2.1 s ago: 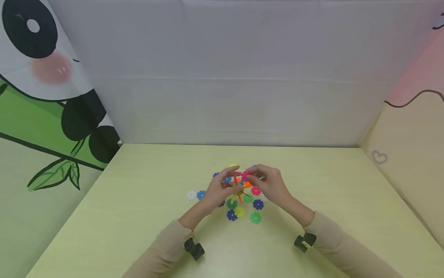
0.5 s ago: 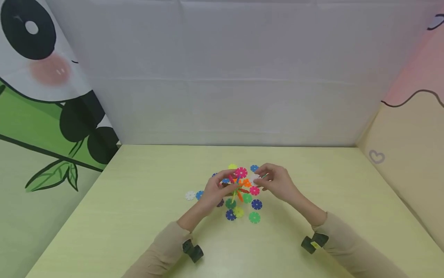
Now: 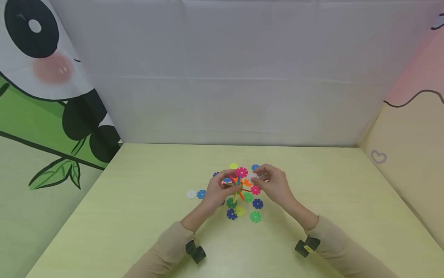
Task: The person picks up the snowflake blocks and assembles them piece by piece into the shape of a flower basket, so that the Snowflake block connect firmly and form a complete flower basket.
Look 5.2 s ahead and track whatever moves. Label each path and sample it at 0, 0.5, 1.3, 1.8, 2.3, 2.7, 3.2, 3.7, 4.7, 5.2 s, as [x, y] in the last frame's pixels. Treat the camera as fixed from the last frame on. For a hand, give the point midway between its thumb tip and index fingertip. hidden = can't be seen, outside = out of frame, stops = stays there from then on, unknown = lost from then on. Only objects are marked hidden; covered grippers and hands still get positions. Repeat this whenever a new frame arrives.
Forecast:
pink snowflake block: [242, 172] [239, 174] [236, 175] [241, 175] [232, 178] [226, 176] [226, 175] [230, 173] [226, 179] [224, 179]
white snowflake block: [253, 178] [248, 180] [245, 180] [248, 180] [243, 181] [237, 176] [236, 175] [241, 174] [236, 175] [234, 176]
dark blue snowflake block: [258, 204] [258, 204] [258, 204] [258, 204] [258, 204] [258, 204] [259, 199] [253, 180] [248, 178] [245, 180]
right hand: [246, 178] [241, 181] [239, 181] [241, 181] [244, 180] [250, 201] [253, 197] [247, 179] [242, 177] [240, 179]

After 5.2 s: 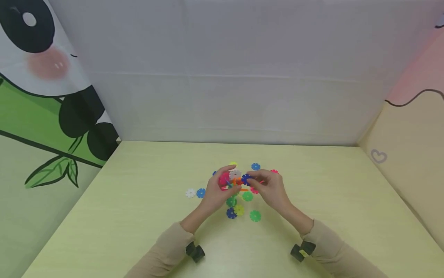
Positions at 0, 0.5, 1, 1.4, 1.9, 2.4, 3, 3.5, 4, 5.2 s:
white snowflake block: [234, 175] [234, 175] [229, 178] [229, 177] [227, 169] [227, 166] [234, 170] [230, 175] [225, 176] [223, 176]
dark blue snowflake block: [246, 179] [245, 181] [241, 184] [240, 182] [239, 171] [239, 167] [244, 168] [241, 172] [237, 172] [236, 171]
pink snowflake block: [255, 190] [255, 190] [255, 190] [256, 188] [251, 180] [249, 177] [252, 176] [249, 178] [245, 176] [250, 175]
right hand: [241, 178] [241, 176] [249, 187] [249, 188] [245, 178] [243, 176] [245, 176] [242, 177] [239, 177] [244, 175]

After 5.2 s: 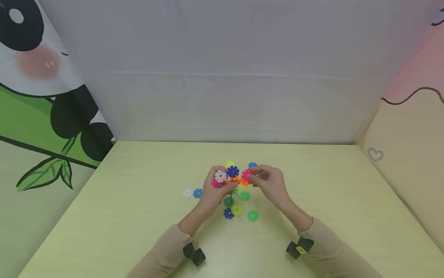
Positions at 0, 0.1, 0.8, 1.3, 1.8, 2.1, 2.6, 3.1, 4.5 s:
multicolored snowflake block assembly: [228, 183] [227, 183] [229, 183] [231, 183] [224, 180] [224, 182] [226, 174] [228, 175] [233, 177]
dark blue snowflake block: [232, 171] [232, 171] [234, 172] [236, 171] [226, 170] [227, 171] [226, 163] stops
pink snowflake block: [247, 175] [247, 175] [245, 176] [246, 175] [236, 174] [237, 175] [238, 167] stops
pink snowflake block: hidden hidden hidden hidden [255, 182] [256, 181] [251, 177] [248, 177] [249, 171]
left hand: [226, 176] [225, 175] [227, 177] [228, 176] [219, 175] [220, 176] [220, 165] [221, 165] [221, 168]
right hand: [241, 175] [242, 174] [238, 175] [239, 174] [250, 179] [249, 182] [244, 176] [241, 176] [242, 171]

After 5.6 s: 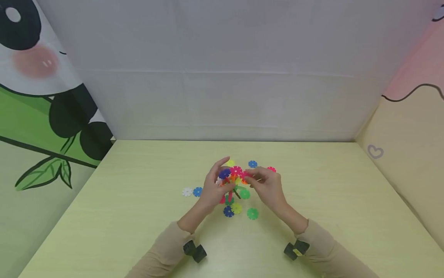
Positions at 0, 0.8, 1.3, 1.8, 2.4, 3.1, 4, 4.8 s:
multicolored snowflake block assembly: [231, 182] [240, 191] [231, 190] [226, 189] [228, 187] [230, 189] [228, 191] [218, 188]
pink snowflake block: hidden [243, 207] [233, 206] [228, 204] [229, 202] [232, 205] [232, 208] [222, 205]
white snowflake block: hidden hidden [223, 201] [219, 200] [219, 199] [222, 200] [222, 204] [211, 202]
dark blue snowflake block: [224, 174] [230, 186] [218, 186] [213, 186] [214, 184] [217, 186] hidden hidden
pink snowflake block: [236, 171] [236, 178] [224, 179] [219, 178] [219, 177] [222, 178] hidden hidden
pink snowflake block: [245, 175] [247, 176] [236, 176] [230, 175] [231, 173] [234, 174] [230, 175] [218, 173]
pink snowflake block: [271, 170] [271, 170] [271, 170] [271, 171] [250, 172] [246, 176] [240, 177] [229, 176]
left hand: [226, 170] [236, 179] [226, 179] [220, 178] [221, 176] [224, 177] [225, 176] [214, 176]
right hand: [237, 176] [243, 175] [258, 162] [264, 170] [244, 171] [238, 175] [235, 177] [241, 196]

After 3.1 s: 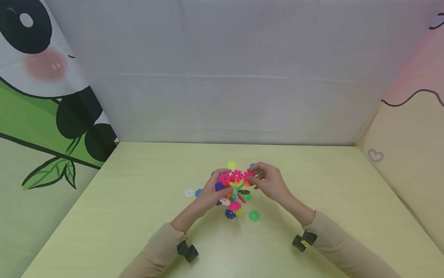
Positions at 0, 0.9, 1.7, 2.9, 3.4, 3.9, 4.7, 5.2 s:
multicolored snowflake block assembly: [232, 190] [231, 192] [221, 190] [225, 185] [225, 184] [226, 185] [230, 183] [236, 188]
pink snowflake block: [234, 206] [235, 209] [224, 206] [232, 201] [233, 200] [234, 200] [238, 199] [248, 200]
white snowflake block: [225, 202] [224, 206] [214, 203] [222, 199] [223, 198] [223, 199] [228, 199] [240, 204]
dark blue snowflake block: [220, 187] hidden hidden hidden hidden hidden hidden [229, 201]
pink snowflake block: [237, 176] [233, 177] [221, 174] [224, 170] [224, 170] [225, 170] hidden hidden
pink snowflake block: [248, 178] [243, 178] [231, 177] [235, 171] [235, 170] [236, 171] [240, 169] [240, 172]
light green snowflake block: [254, 215] [254, 215] [254, 215] [251, 180] [248, 179] [247, 178] stops
left hand: [226, 179] [228, 177] [217, 177] [220, 175] [221, 174] [222, 175] [225, 171] [231, 178]
right hand: [240, 176] [237, 178] [243, 197] [244, 179] [242, 177] stops

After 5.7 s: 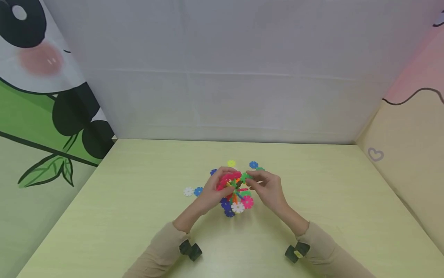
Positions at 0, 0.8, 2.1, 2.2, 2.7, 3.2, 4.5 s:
multicolored snowflake block assembly: [235, 191] [228, 186] [230, 184] [230, 183] [231, 182] [236, 183] [235, 184]
pink snowflake block: [247, 202] [239, 197] [244, 192] [244, 192] [246, 188] stops
white snowflake block: [237, 207] [230, 201] [235, 199] [235, 198] [238, 195] [244, 196] [243, 197]
dark blue snowflake block: [225, 204] [218, 198] [223, 199] [223, 198] [226, 197] [233, 200] [231, 200]
pink snowflake block: [236, 175] [228, 171] [226, 169] [226, 169] [226, 167] hidden hidden
light green snowflake block: [245, 178] [237, 175] [237, 171] stops
green snowflake block: [260, 170] [260, 170] [249, 175] [248, 176] [247, 174] stops
left hand: [231, 179] [223, 174] [222, 172] [222, 172] [222, 171] [229, 172] [229, 174]
right hand: [240, 177] [251, 166] [244, 173] [243, 174] [241, 173] [241, 172] [240, 175]

